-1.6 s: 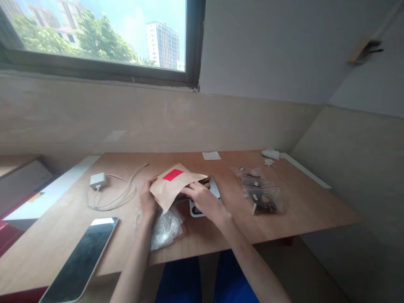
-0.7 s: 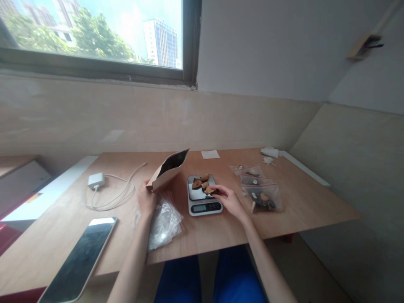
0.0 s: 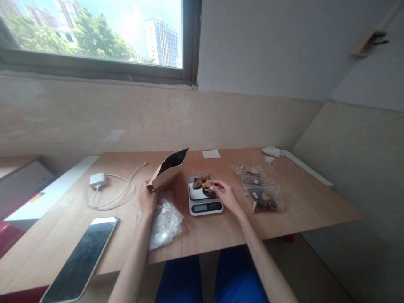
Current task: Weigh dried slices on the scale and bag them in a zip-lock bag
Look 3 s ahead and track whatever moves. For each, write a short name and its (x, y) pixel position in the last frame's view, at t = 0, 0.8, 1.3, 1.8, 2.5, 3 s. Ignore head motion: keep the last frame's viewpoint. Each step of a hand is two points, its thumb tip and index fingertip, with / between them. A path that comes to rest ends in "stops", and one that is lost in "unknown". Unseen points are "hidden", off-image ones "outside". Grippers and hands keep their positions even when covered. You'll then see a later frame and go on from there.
small tan dried slice: hidden hidden hidden (216, 202) (216, 204) (196, 194)
right hand: (213, 186)/(209, 183) (201, 193)/(196, 193) (213, 185)/(207, 178) (216, 185)/(213, 183) (213, 205)/(213, 205) (195, 196)/(192, 189)

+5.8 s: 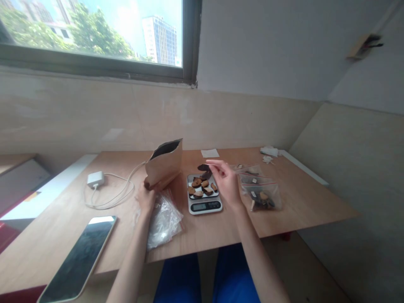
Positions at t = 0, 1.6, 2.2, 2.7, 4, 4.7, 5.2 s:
dark dried slice: (204, 167) (211, 177) stops
left hand: (159, 182)/(152, 179) (152, 182)/(137, 182) (154, 183)/(149, 183) (163, 188)/(164, 190) (184, 182)/(181, 182) (209, 188)/(209, 187) (188, 210)/(181, 200)
right hand: (209, 167)/(205, 164) (230, 181)/(229, 177) (227, 183)/(225, 180) (221, 186)/(217, 185) (224, 187)/(219, 184) (223, 189)/(221, 186) (228, 182)/(225, 185)

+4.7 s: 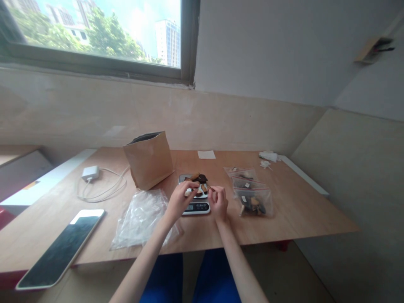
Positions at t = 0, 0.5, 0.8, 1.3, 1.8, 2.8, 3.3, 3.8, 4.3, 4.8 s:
clear zip-lock bag: hidden hidden hidden (159, 212) (173, 203) (164, 190) (166, 191) (168, 191) stops
narrow tan dried slice: (204, 188) (204, 188) (204, 188) (204, 188) (204, 188) (204, 188) (202, 182) (192, 185) hidden hidden
left hand: (197, 189)/(197, 188) (175, 209)/(169, 199) (174, 214)/(167, 203) (168, 209)/(167, 196) (169, 212)/(170, 196) (152, 193)/(154, 183) (154, 192)/(158, 183) (157, 192)/(160, 184) stops
right hand: (211, 191)/(210, 188) (218, 185)/(216, 187) (217, 189)/(215, 189) (219, 188)/(215, 183) (189, 201)/(194, 188) (207, 193)/(207, 188) (204, 186)/(202, 181) (190, 187)/(188, 179) (197, 191)/(195, 189) (187, 180)/(182, 178)

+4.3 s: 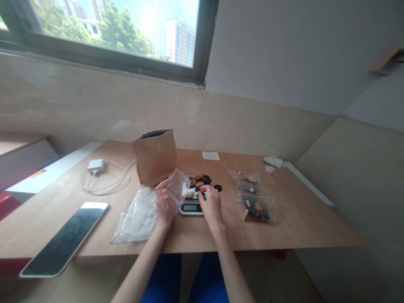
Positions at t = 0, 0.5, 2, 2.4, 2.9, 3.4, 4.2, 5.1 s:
round tan dried slice: (199, 184) hidden (199, 186) (197, 186) (191, 177) hidden hidden hidden
oblong brown dried slice: (199, 178) (199, 178) (199, 178) (199, 178) (199, 178) (199, 178) (199, 178) (199, 167)
right hand: (201, 192)/(200, 190) (194, 180)/(189, 177) (198, 191)/(196, 184) (200, 188)/(196, 185) (200, 174)/(195, 170) (194, 187)/(191, 178) (202, 176)/(200, 168) (195, 169)/(197, 164)

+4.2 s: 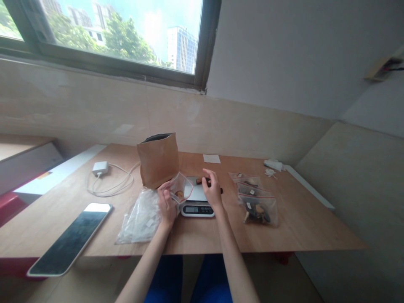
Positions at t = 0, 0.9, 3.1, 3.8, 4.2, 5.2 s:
clear zip-lock bag: (179, 191) (180, 191) (180, 191) (203, 216) (206, 215) (200, 222)
oblong brown dried slice: (200, 180) (200, 169) hidden hidden hidden hidden
left hand: (165, 190)/(169, 184) (165, 190)/(169, 183) (174, 191)/(177, 181) (174, 183)/(178, 186) (182, 194)/(190, 194) (179, 212)/(181, 210)
right hand: (203, 178)/(202, 170) (197, 172)/(199, 167) (181, 207)/(179, 192) (223, 207)/(218, 205) (233, 209)/(222, 201) (224, 211)/(219, 211)

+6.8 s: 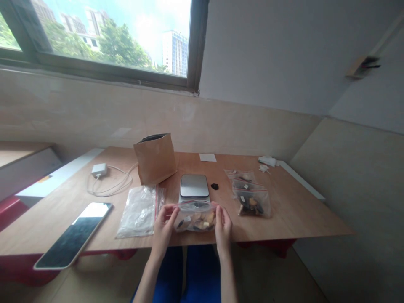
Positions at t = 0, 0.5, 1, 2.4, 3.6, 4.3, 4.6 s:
clear zip-lock bag: (196, 217) (195, 218) (191, 219) (189, 221) stops
left hand: (178, 209)/(177, 208) (175, 208)/(175, 209) (175, 210)/(178, 210) (177, 210)/(178, 209) (180, 212)/(182, 212) (183, 214)/(185, 213) (184, 214)/(185, 215)
right hand: (219, 207)/(212, 205) (218, 208)/(214, 209) (211, 208)/(211, 208) (204, 209)/(202, 209) (201, 210)/(200, 213) (198, 214)/(196, 211) (196, 213)/(196, 214)

